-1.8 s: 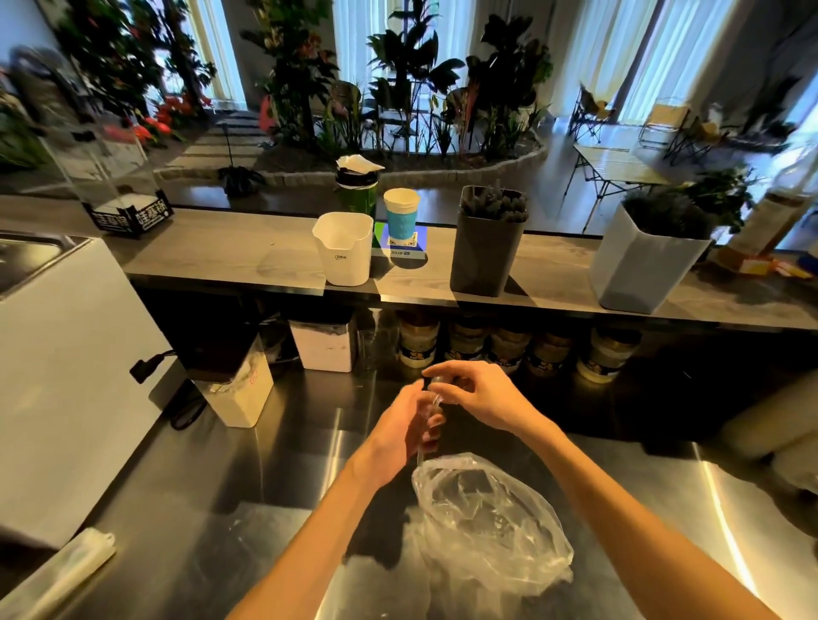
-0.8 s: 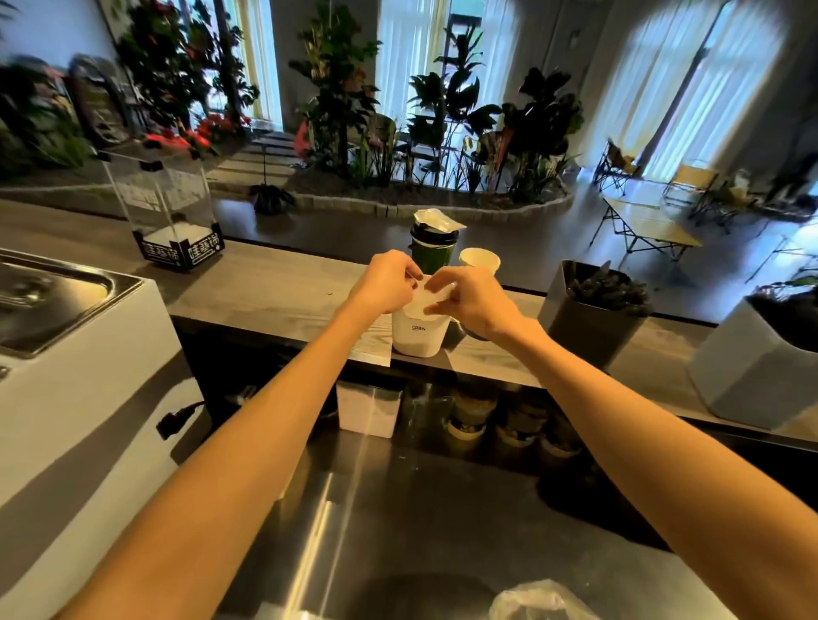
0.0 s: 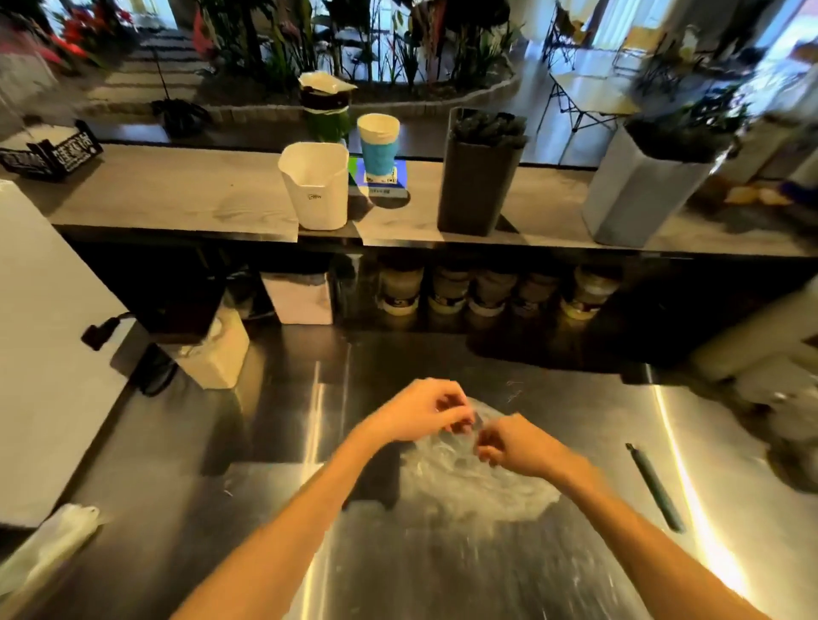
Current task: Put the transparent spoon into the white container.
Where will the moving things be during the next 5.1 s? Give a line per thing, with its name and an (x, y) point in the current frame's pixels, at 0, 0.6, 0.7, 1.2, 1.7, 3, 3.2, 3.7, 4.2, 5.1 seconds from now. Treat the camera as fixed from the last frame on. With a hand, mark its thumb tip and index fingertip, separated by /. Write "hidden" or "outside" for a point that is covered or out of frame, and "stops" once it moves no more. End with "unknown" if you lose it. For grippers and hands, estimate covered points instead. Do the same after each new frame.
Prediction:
clear plastic bag: (473, 473) (485, 452) (485, 446) (463, 470) (475, 443) (460, 473) (465, 468) (486, 467) stops
transparent plastic spoons: hidden hidden hidden hidden hidden hidden hidden (521, 410) (544, 407) (502, 412)
left hand: (466, 415)/(463, 420) (469, 464)/(477, 416) (475, 457)/(483, 410) (462, 492)/(460, 462) (466, 451)/(487, 418) (454, 474)/(449, 449) (456, 461)/(453, 440) (457, 421)/(460, 413) (508, 419)/(509, 415) (449, 384)/(466, 388)
right hand: (480, 452)/(479, 458) (531, 503)/(540, 404) (529, 496)/(551, 394) (513, 484)/(499, 470) (507, 447)/(505, 439) (491, 480)/(478, 443) (493, 476)/(481, 440) (507, 428)/(505, 424) (537, 413)/(525, 402) (520, 428)/(511, 419)

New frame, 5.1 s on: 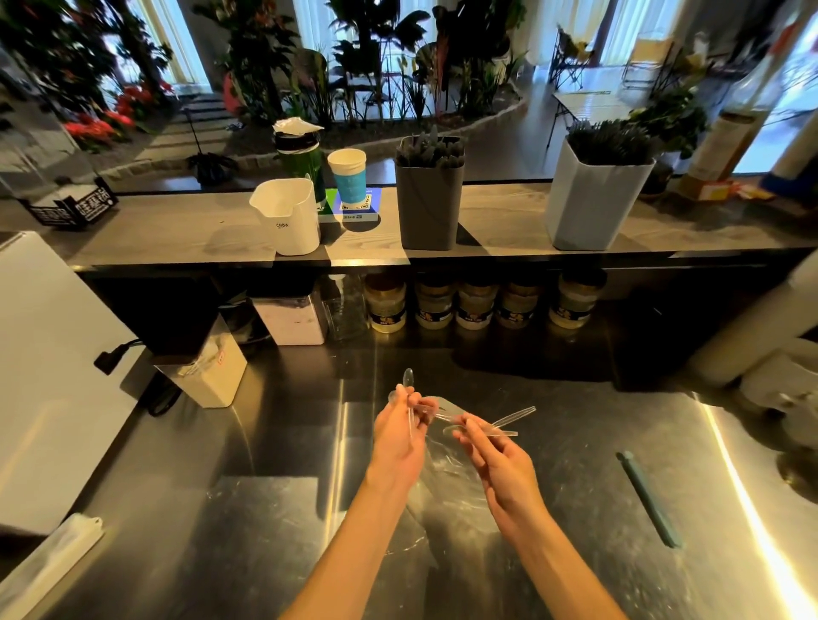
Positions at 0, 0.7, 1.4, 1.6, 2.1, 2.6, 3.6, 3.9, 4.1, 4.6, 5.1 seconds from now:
clear plastic bag: (454, 492) (454, 492) (454, 492) (454, 492) (454, 492) (454, 492) (454, 492) (454, 492) (454, 492) (454, 492) (449, 472)
transparent plastic spoons: (454, 414) (456, 399) (405, 383) (400, 401) (385, 392) (336, 323) (267, 171) (276, 171) hidden hidden hidden
left hand: (405, 389)/(419, 392) (431, 393)/(441, 403) (395, 390)/(409, 396) (382, 374)/(410, 408) (367, 360)/(407, 405) (306, 283)/(363, 326) (252, 163)/(265, 167) (261, 174)/(272, 175) (252, 181)/(261, 175) (256, 184)/(262, 182) (418, 385)/(420, 387)
right hand: (469, 429)/(464, 421) (486, 395)/(470, 392) (460, 399)/(439, 381) (447, 399)/(433, 379) (392, 374)/(386, 357) (321, 318)/(320, 302) (271, 167)/(271, 159) (280, 169)/(279, 162) (277, 197)/(275, 189) (292, 176)/(293, 157) (447, 429)/(443, 441)

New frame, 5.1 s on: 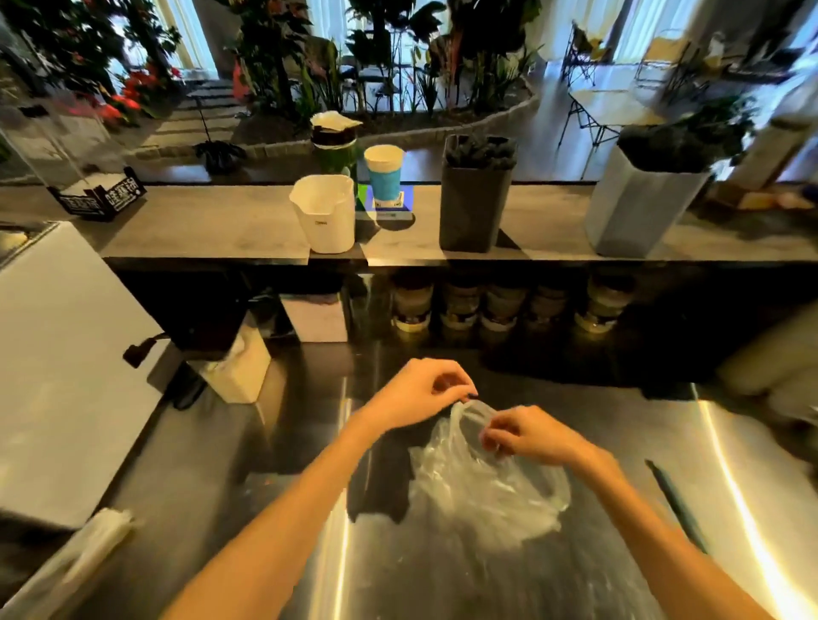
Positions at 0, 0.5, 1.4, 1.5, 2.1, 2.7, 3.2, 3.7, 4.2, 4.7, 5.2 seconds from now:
clear plastic bag: (486, 479) (474, 506) (440, 484) (433, 483) (438, 496) (437, 489) (452, 497) stops
transparent plastic spoons: hidden hidden hidden hidden hidden hidden (468, 454) (488, 420) (485, 410) (430, 378) (343, 214)
left hand: (468, 393)/(468, 395) (460, 509)/(461, 474) (428, 502)/(433, 462) (415, 515)/(421, 493) (431, 472)/(431, 459) (428, 462)/(439, 457) (468, 462)/(468, 470) (469, 432)/(477, 452) (473, 419)/(493, 437) (421, 362)/(449, 375) (331, 215)/(354, 219)
right hand: (490, 438)/(486, 449) (520, 549)/(524, 511) (481, 482)/(477, 465) (473, 470)/(466, 452) (450, 515)/(432, 461) (451, 486)/(438, 483) (476, 457)/(472, 455) (511, 428)/(512, 397) (484, 402)/(487, 357) (427, 363)/(419, 343) (354, 196)/(343, 184)

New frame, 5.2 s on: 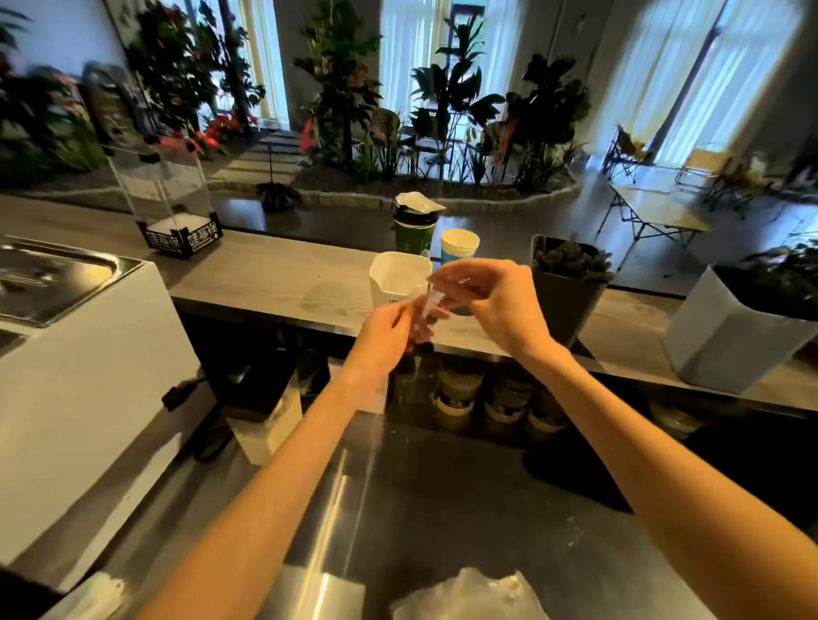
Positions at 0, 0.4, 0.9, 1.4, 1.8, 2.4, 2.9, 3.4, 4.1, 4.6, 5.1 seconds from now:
clear plastic bag: (470, 598) (470, 598) (470, 598) outside (466, 615) (452, 601) (435, 599) (440, 607) (442, 617) outside outside
transparent plastic spoons: (429, 304) (393, 252) hidden hidden hidden hidden hidden hidden hidden hidden hidden
transparent plastic spoons: hidden hidden hidden hidden hidden hidden hidden hidden hidden (477, 541) (458, 410)
left hand: (415, 302)/(438, 309) (373, 254)/(380, 246) (443, 373)/(442, 367) outside outside/(430, 539) outside/(433, 593) (392, 596)/(407, 571) (399, 593)/(411, 579) (401, 576)/(409, 575) (469, 533)/(476, 518) (454, 413)/(451, 400)
right hand: (447, 290)/(438, 277) (405, 255)/(403, 244) (467, 396)/(463, 388) outside outside/(505, 564) outside/(466, 608) (433, 613)/(431, 590) (440, 611)/(439, 588) (459, 581)/(461, 594) (496, 551)/(478, 550) (475, 425)/(461, 418)

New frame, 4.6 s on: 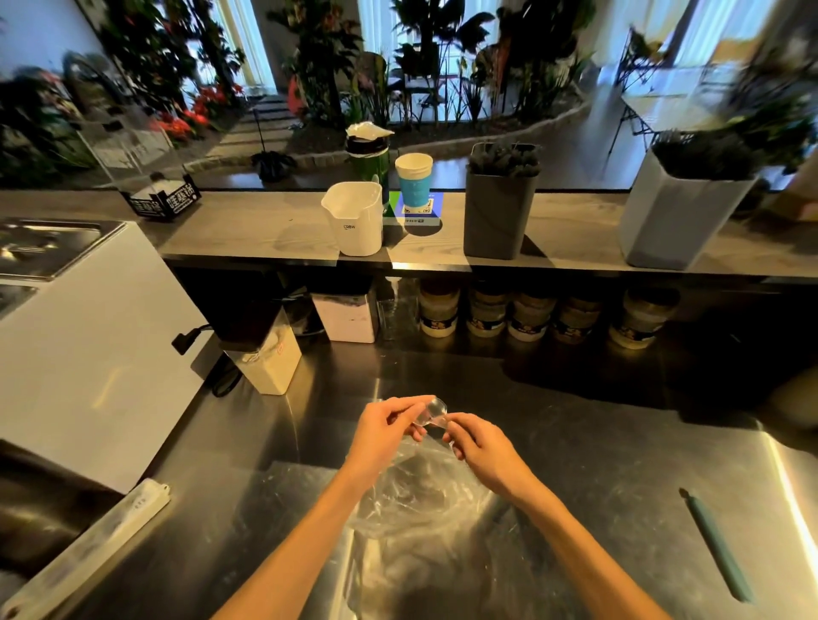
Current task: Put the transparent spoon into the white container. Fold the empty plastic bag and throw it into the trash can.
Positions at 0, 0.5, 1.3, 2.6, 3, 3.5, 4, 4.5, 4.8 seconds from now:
clear plastic bag: (422, 492) (422, 492) hidden (422, 495) (435, 458) (440, 456) (441, 458) (477, 505) (442, 495)
transparent plastic spoons: (432, 417) (398, 306) (348, 168) hidden hidden hidden hidden hidden hidden
left hand: (421, 408)/(429, 398) (392, 308)/(392, 299) (343, 160)/(339, 154) (388, 487)/(393, 474) (399, 454)/(413, 394) (393, 479)/(400, 417) (435, 485)/(427, 453) (440, 421)/(456, 412) (406, 382)/(411, 380)
right hand: (450, 424)/(436, 425) (412, 316)/(403, 314) (361, 163)/(366, 152) (462, 513)/(460, 471) (460, 509)/(473, 434) (453, 502)/(466, 413) (474, 468)/(488, 408) (556, 446)/(558, 401) (520, 537)/(505, 473)

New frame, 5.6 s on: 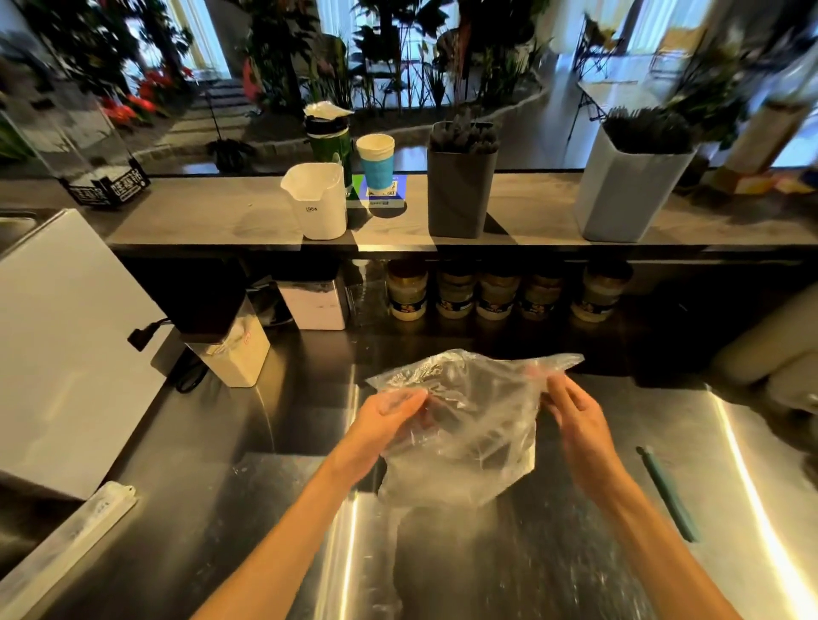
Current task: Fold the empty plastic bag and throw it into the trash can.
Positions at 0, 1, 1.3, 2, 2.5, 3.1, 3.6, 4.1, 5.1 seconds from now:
clear plastic bag: (463, 426) (454, 416) (454, 415) (448, 420) (481, 425) (478, 426) (478, 419) (479, 421) (473, 431)
left hand: (426, 399)/(436, 399) (387, 384)/(399, 371) (365, 390)/(374, 383) (393, 418)/(382, 360) (439, 425)/(419, 345) (474, 387)/(464, 376) (443, 403)/(449, 377) (421, 369)/(461, 382) (470, 434)/(461, 396)
right hand: (546, 376)/(524, 371) (535, 414)/(519, 388) (564, 414)/(543, 417) (515, 483)/(511, 414) (541, 388)/(530, 365) (497, 426)/(490, 399) (524, 415)/(510, 383) (547, 375)/(515, 379) (489, 439)/(503, 405)

